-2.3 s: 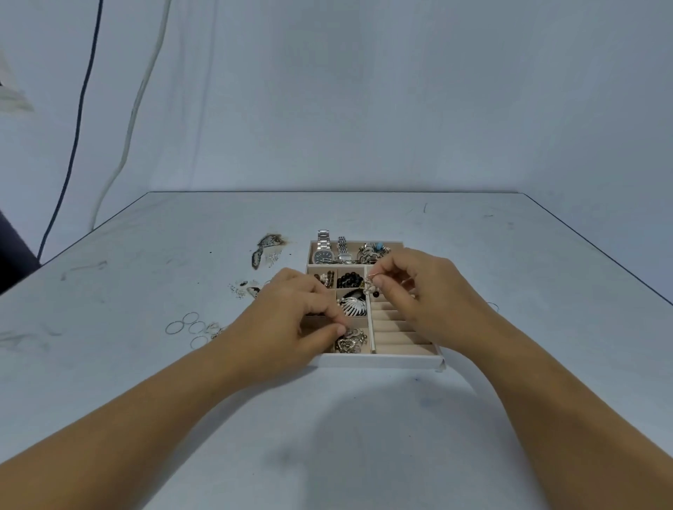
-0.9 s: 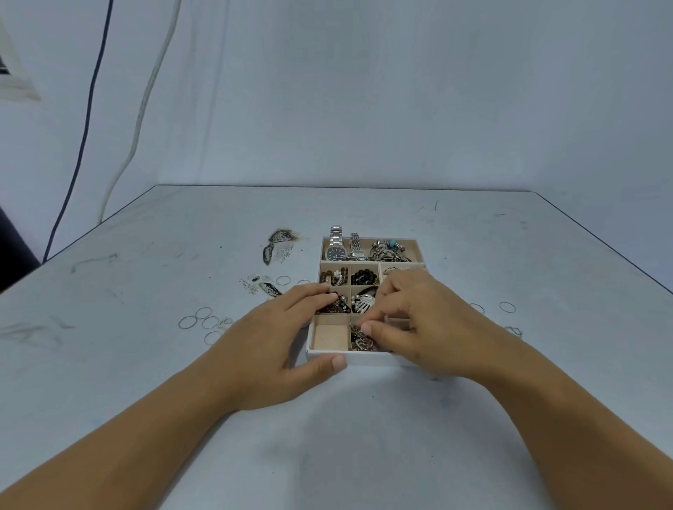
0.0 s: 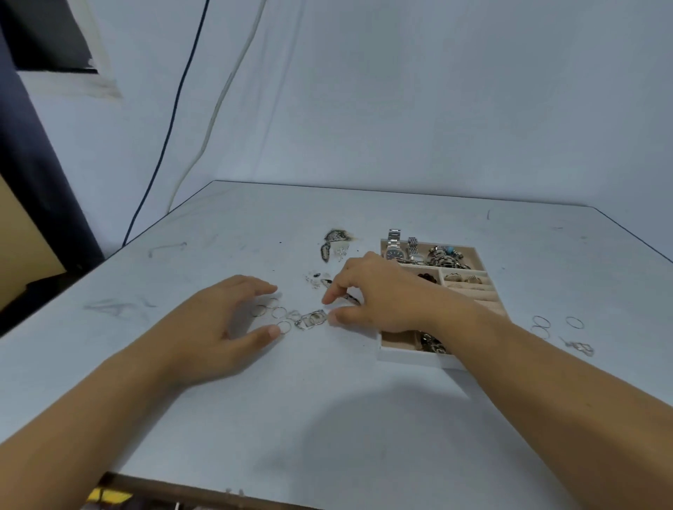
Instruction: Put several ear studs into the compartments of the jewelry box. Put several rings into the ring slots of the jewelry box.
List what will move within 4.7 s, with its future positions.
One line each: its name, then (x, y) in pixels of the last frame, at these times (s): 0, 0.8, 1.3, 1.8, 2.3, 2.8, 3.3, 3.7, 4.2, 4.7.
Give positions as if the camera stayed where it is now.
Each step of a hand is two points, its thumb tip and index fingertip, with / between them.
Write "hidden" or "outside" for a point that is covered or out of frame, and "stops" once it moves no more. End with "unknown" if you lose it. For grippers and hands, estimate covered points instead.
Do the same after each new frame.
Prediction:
silver dangling ear stud: (305, 321) (305, 321) (310, 321) (300, 317) (318, 305) (363, 287) (559, 297) (587, 326) (595, 337) (625, 344)
left hand: (279, 326)/(279, 290) (279, 339)/(278, 297) (277, 340)/(276, 295) (277, 340)/(277, 296) (279, 342)/(278, 297) (294, 340)/(291, 292) (498, 349)/(491, 295) (559, 339)/(548, 300) (529, 345)/(509, 313) (609, 350)/(601, 321)
right hand: (324, 313)/(320, 299) (294, 314)/(301, 306) (291, 315)/(306, 313) (287, 312)/(292, 307) (318, 288)/(307, 291) (360, 273)/(355, 276) (566, 287)/(548, 281) (605, 317)/(603, 312) (610, 331)/(604, 328) (642, 334)/(627, 332)

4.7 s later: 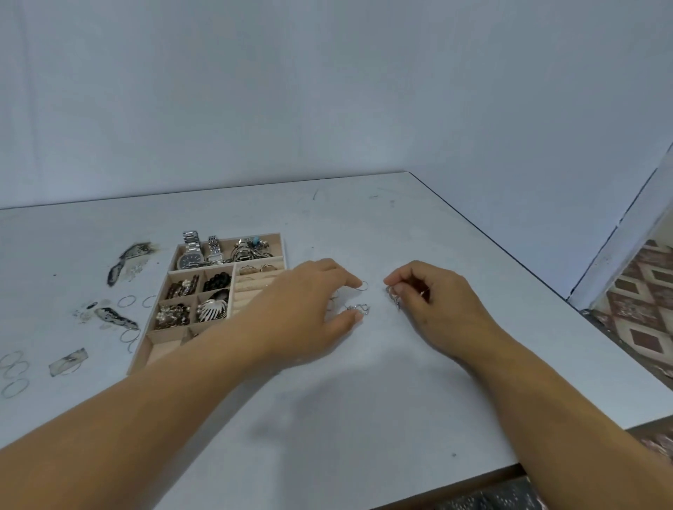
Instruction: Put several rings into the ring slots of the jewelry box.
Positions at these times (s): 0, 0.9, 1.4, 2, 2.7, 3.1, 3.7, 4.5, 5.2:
silver dangling ear stud: (394, 295) (384, 294) (372, 285) (196, 279) (192, 319) (156, 342) (175, 353) stops
silver dangling ear stud: (361, 308) (358, 302) (316, 299) (154, 319) (158, 361) stops
thin metal ring: (126, 301) (126, 301) (126, 301) (126, 301) (126, 301) (126, 301) (126, 301) (117, 297) (74, 303)
thin metal ring: (149, 302) (149, 302) (149, 302) (149, 302) (149, 302) (149, 302) (149, 302) (149, 302) (129, 294)
left hand: (363, 309)/(365, 282) (363, 307)/(368, 296) (322, 284)/(325, 289) (143, 313)/(139, 321) (112, 343)/(142, 312) (98, 380)/(121, 332) (89, 309)/(95, 290) (129, 289)/(105, 290) (78, 298)/(66, 300)
right hand: (399, 284)/(384, 286) (391, 281)/(376, 282) (377, 271)/(361, 271) (188, 264)/(171, 264) (182, 304)/(164, 304) (142, 330)/(131, 326) (121, 307)/(127, 295) (136, 305)/(155, 283) (123, 297)/(140, 293)

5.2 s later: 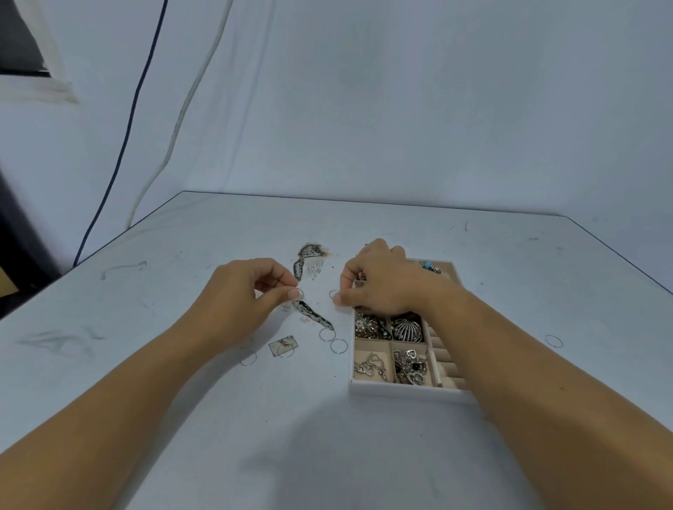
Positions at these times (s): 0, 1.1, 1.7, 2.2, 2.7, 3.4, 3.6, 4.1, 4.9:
thin metal ring: (298, 294) (441, 314) (443, 323) stops
thin metal ring: (335, 295) (476, 314) (467, 323) (460, 328) (458, 326) hidden hidden hidden hidden
left hand: (303, 291)/(297, 291) (445, 309)/(445, 309) (447, 320)/(450, 311) (422, 344)/(412, 318) (417, 344)/(413, 319) (506, 356)/(488, 318) (541, 353)/(521, 320) (535, 323)/(534, 315) (532, 338)/(523, 333)
right hand: (330, 297)/(343, 297) (480, 306)/(479, 306) (466, 321)/(471, 320) (462, 322)/(457, 323) (461, 321)/(452, 321) (548, 335)/(541, 329) (548, 343)/(554, 337) (552, 335)/(559, 328) (552, 330)/(555, 330)

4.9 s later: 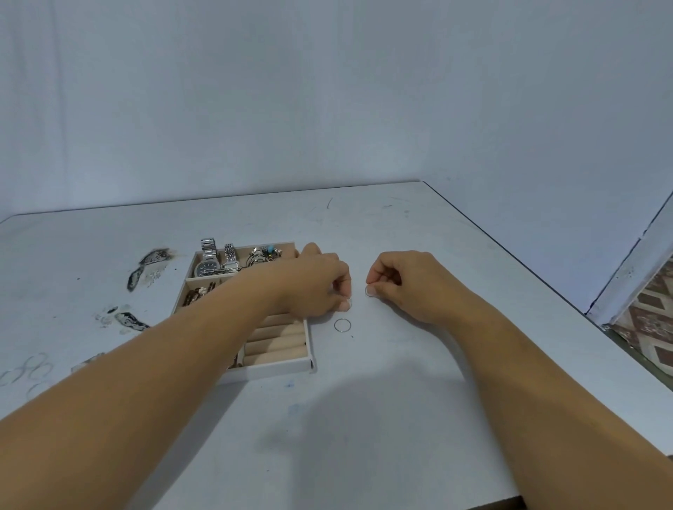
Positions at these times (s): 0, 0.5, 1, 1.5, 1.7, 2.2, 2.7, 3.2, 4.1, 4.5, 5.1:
thin metal ring: (370, 290) (344, 292) (332, 292) (323, 293) (305, 298) (274, 307) (273, 313) (278, 315) hidden hidden hidden
thin metal ring: (344, 307) (262, 295) (264, 313) (261, 315) (259, 316) (252, 319) (252, 319) (252, 319) hidden hidden hidden
thin metal ring: (342, 325) (342, 325) (342, 325) (342, 325) (342, 325) (340, 325) (339, 324) (337, 324) (237, 299) (236, 313) (248, 306)
left hand: (354, 299)/(346, 296) (270, 286)/(268, 287) (269, 306)/(267, 311) (266, 305)/(268, 303) (222, 332)/(232, 289) (219, 346)/(228, 296) (218, 348)/(229, 296) (217, 348)/(231, 297) (104, 324)/(122, 300) (144, 356)/(155, 330) (162, 345)/(147, 342)
right hand: (369, 288)/(369, 287) (346, 288)/(347, 290) (336, 288)/(336, 289) (328, 289)/(329, 289) (310, 292)/(309, 293) (281, 300)/(281, 300) (282, 304)/(274, 302) (334, 326)/(337, 320) (244, 301)/(241, 298) (243, 308)/(239, 305) (255, 302)/(253, 300)

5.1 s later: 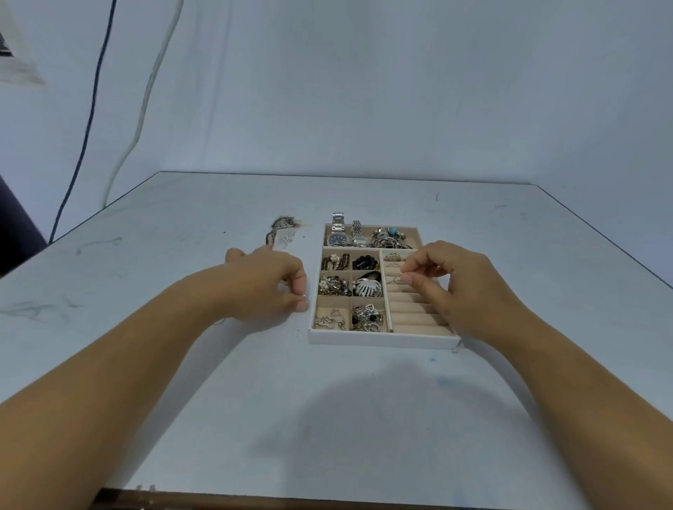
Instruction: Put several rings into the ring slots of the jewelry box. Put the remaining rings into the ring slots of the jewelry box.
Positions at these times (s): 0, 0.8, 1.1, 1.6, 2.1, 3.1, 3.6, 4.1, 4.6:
thin metal ring: (401, 279) (437, 261) (437, 272) (422, 298) (421, 297) hidden hidden hidden hidden
thin metal ring: (304, 303) (404, 297) stops
thin metal ring: hidden hidden hidden hidden hidden (271, 296) (256, 279) (207, 291) (201, 292)
left hand: (311, 300)/(300, 295) (409, 291)/(411, 291) (400, 284)/(405, 259) (386, 309)/(377, 266) (383, 303)/(376, 266) (281, 297)/(269, 289) (256, 286)/(251, 282) (198, 289)/(198, 289) (195, 286)/(192, 288)
right hand: (404, 276)/(403, 274) (437, 256)/(438, 256) (436, 266)/(434, 266) (419, 294)/(417, 292) (417, 290)/(415, 290) (387, 322)/(376, 280) (359, 317)/(355, 285) (246, 312)/(248, 299) (242, 311)/(248, 307)

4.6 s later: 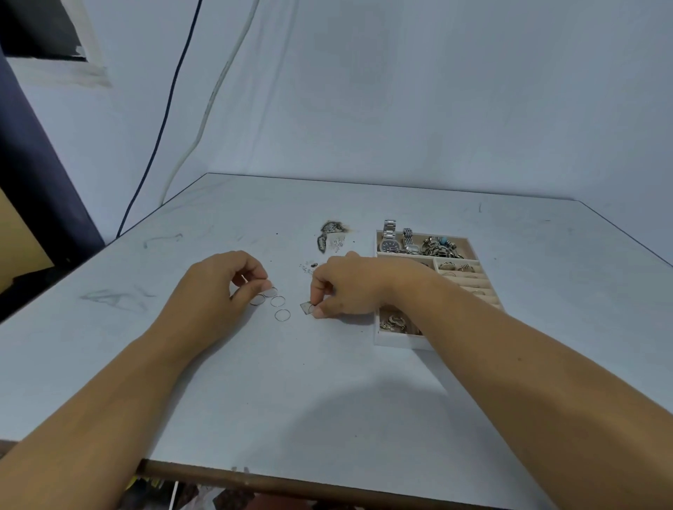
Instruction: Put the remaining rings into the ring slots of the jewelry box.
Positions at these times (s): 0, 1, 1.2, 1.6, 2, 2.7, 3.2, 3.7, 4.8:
thin metal ring: (269, 289) (469, 310) (466, 314) stops
thin metal ring: (316, 310) (499, 312) (500, 313) (501, 315) (491, 319) stops
thin metal ring: (271, 291) (271, 291) (271, 291) (271, 291) (271, 291) (271, 291) (271, 291) (270, 289) (239, 291)
left hand: (265, 283)/(264, 285) (473, 304)/(467, 300) (478, 312)/(472, 307) (469, 318)/(456, 273) (461, 332)/(442, 272) (342, 282)/(334, 254) (247, 296)/(252, 281) (273, 289)/(275, 282) (237, 284)/(228, 286)
right hand: (308, 309)/(312, 306) (496, 310)/(505, 307) (496, 312)/(504, 307) (500, 309)/(501, 306) (493, 315)/(487, 315) (398, 311)/(387, 291) (285, 326)/(293, 287) (284, 326)/(290, 287) (270, 313)/(285, 299)

